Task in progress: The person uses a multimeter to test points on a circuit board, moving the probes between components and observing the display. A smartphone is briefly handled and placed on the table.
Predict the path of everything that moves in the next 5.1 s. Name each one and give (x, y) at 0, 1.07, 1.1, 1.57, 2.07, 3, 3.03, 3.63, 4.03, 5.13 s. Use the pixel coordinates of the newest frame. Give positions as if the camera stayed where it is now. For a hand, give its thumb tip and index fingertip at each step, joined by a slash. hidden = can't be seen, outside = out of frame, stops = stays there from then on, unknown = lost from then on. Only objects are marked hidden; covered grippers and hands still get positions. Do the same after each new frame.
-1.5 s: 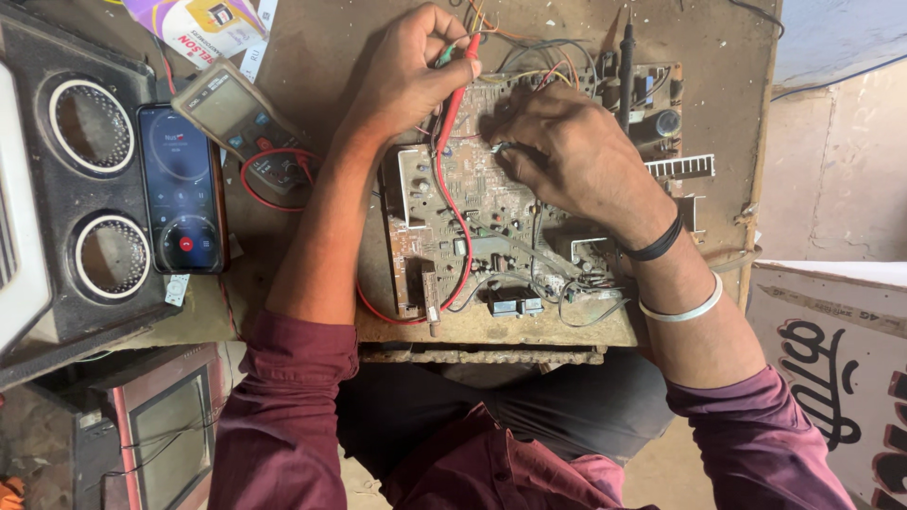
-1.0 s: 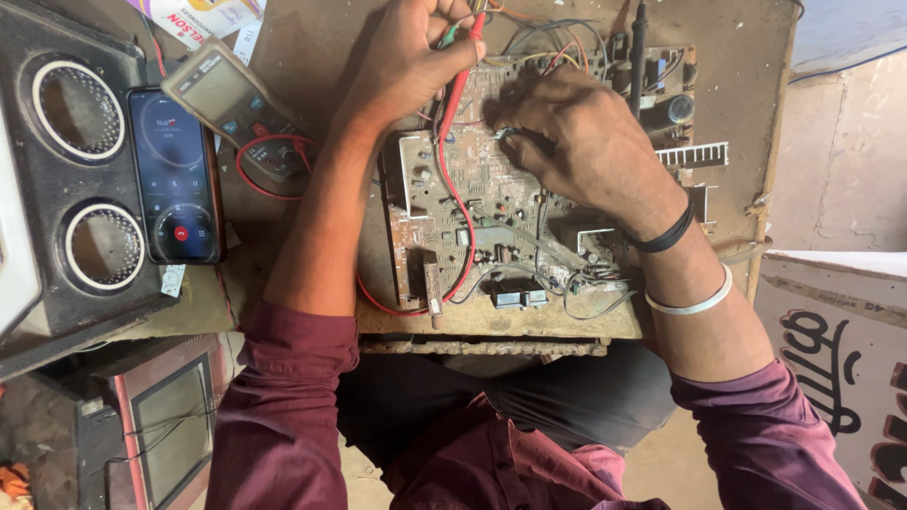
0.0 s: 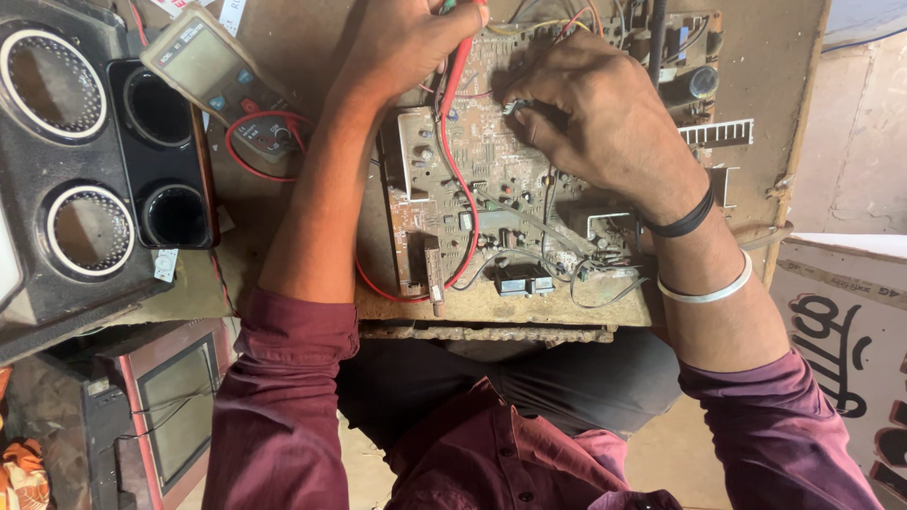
left hand: (481, 8)/(466, 10) (478, 11)/(459, 19) (479, 12)/(459, 19) (476, 12)/(458, 23) (474, 15)/(460, 30) (465, 23)/(461, 24) stops
right hand: (521, 118)/(517, 99) (528, 114)/(515, 98) (527, 114)/(514, 99) (523, 120)/(513, 100) (532, 115)/(521, 98) (535, 119)/(516, 99) (535, 119)/(517, 99) (536, 106)/(529, 88) (537, 113)/(521, 98) (534, 120)/(519, 105)

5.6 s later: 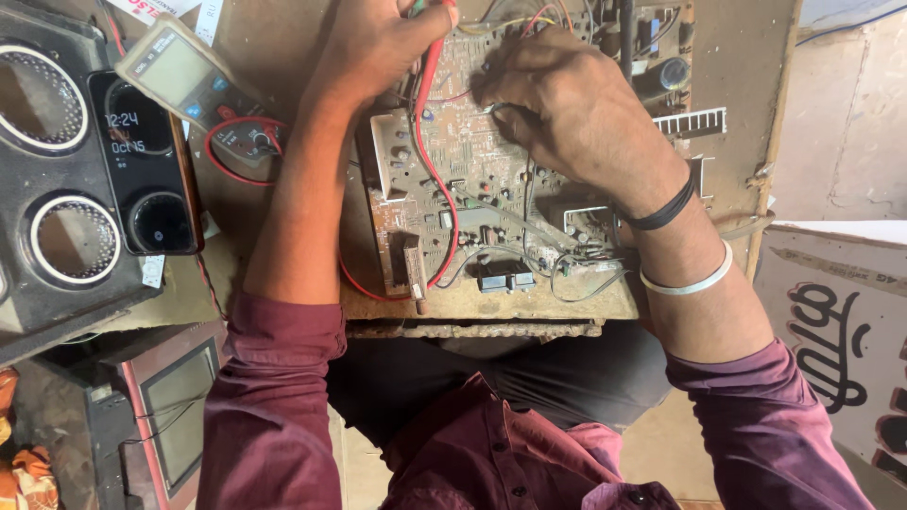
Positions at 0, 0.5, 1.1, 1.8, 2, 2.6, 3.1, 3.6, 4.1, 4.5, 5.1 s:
red multimeter probe: (431, 62) (432, 53) (436, 43) (435, 44) stops
left hand: (450, 11)/(437, 19) (449, 11)/outside (449, 10)/outside (448, 8)/outside (448, 9)/outside (448, 15)/outside (453, 12)/outside (453, 15)/(439, 5) (454, 12)/outside (455, 11)/outside (448, 10)/outside
right hand: (502, 119)/(489, 102) (507, 114)/(486, 92) (510, 106)/(489, 82) (507, 114)/(484, 88) (504, 115)/(483, 90) (508, 115)/(487, 92) (513, 112)/(500, 90) (510, 117)/(495, 92) stops

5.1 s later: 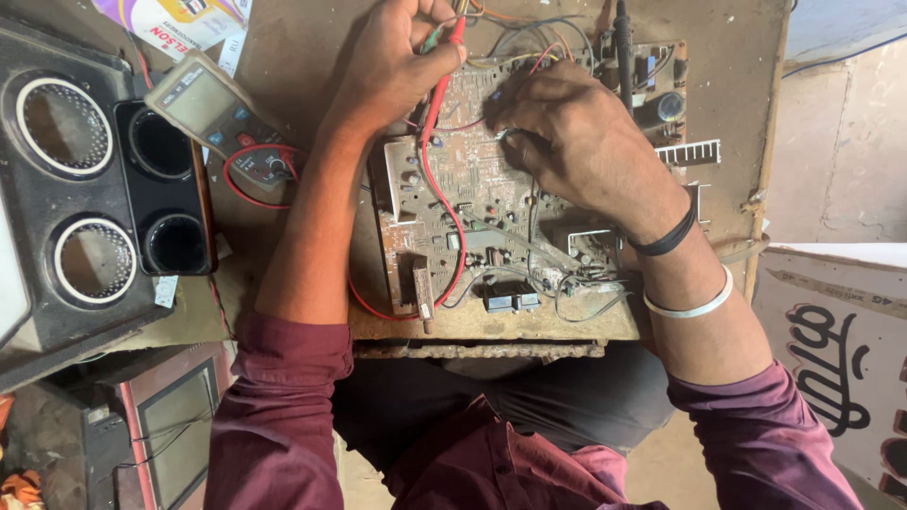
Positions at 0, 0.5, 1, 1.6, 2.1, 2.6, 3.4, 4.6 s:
left hand: (457, 48)/(444, 27) (456, 50)/(446, 33) (455, 51)/(445, 28) (456, 50)/(448, 27) (458, 49)/(450, 26) (455, 52)/(448, 28) (452, 51)/(444, 39) (453, 53)/(442, 54)

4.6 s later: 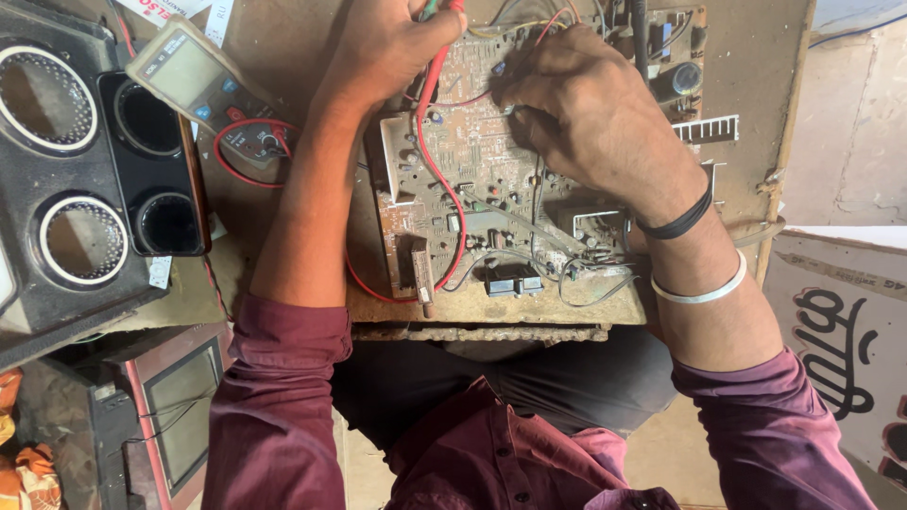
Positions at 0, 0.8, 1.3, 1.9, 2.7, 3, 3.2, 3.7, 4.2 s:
red multimeter probe: (439, 60) (438, 60) (437, 61) (436, 63) (435, 64) (436, 56) (446, 44) (445, 42) (426, 45)
small metal-tipped test lead: (509, 109) (512, 105) (513, 108) (511, 109) (514, 110) (515, 109) (529, 102) hidden hidden
left hand: (456, 18)/(444, 19) (456, 19)/(443, 23) (455, 21)/(441, 26) (456, 22)/(443, 26) (453, 21)/(440, 25) (457, 22)/(440, 19) (465, 16)/outside (469, 14)/outside (457, 13)/outside
right hand: (525, 121)/(504, 98) (525, 114)/(506, 95) (521, 116)/(502, 96) (528, 120)/(509, 99) (530, 122)/(514, 106) (524, 118)/(510, 100) (545, 115)/(531, 91) (544, 115)/(539, 95) (534, 111)/(534, 94)

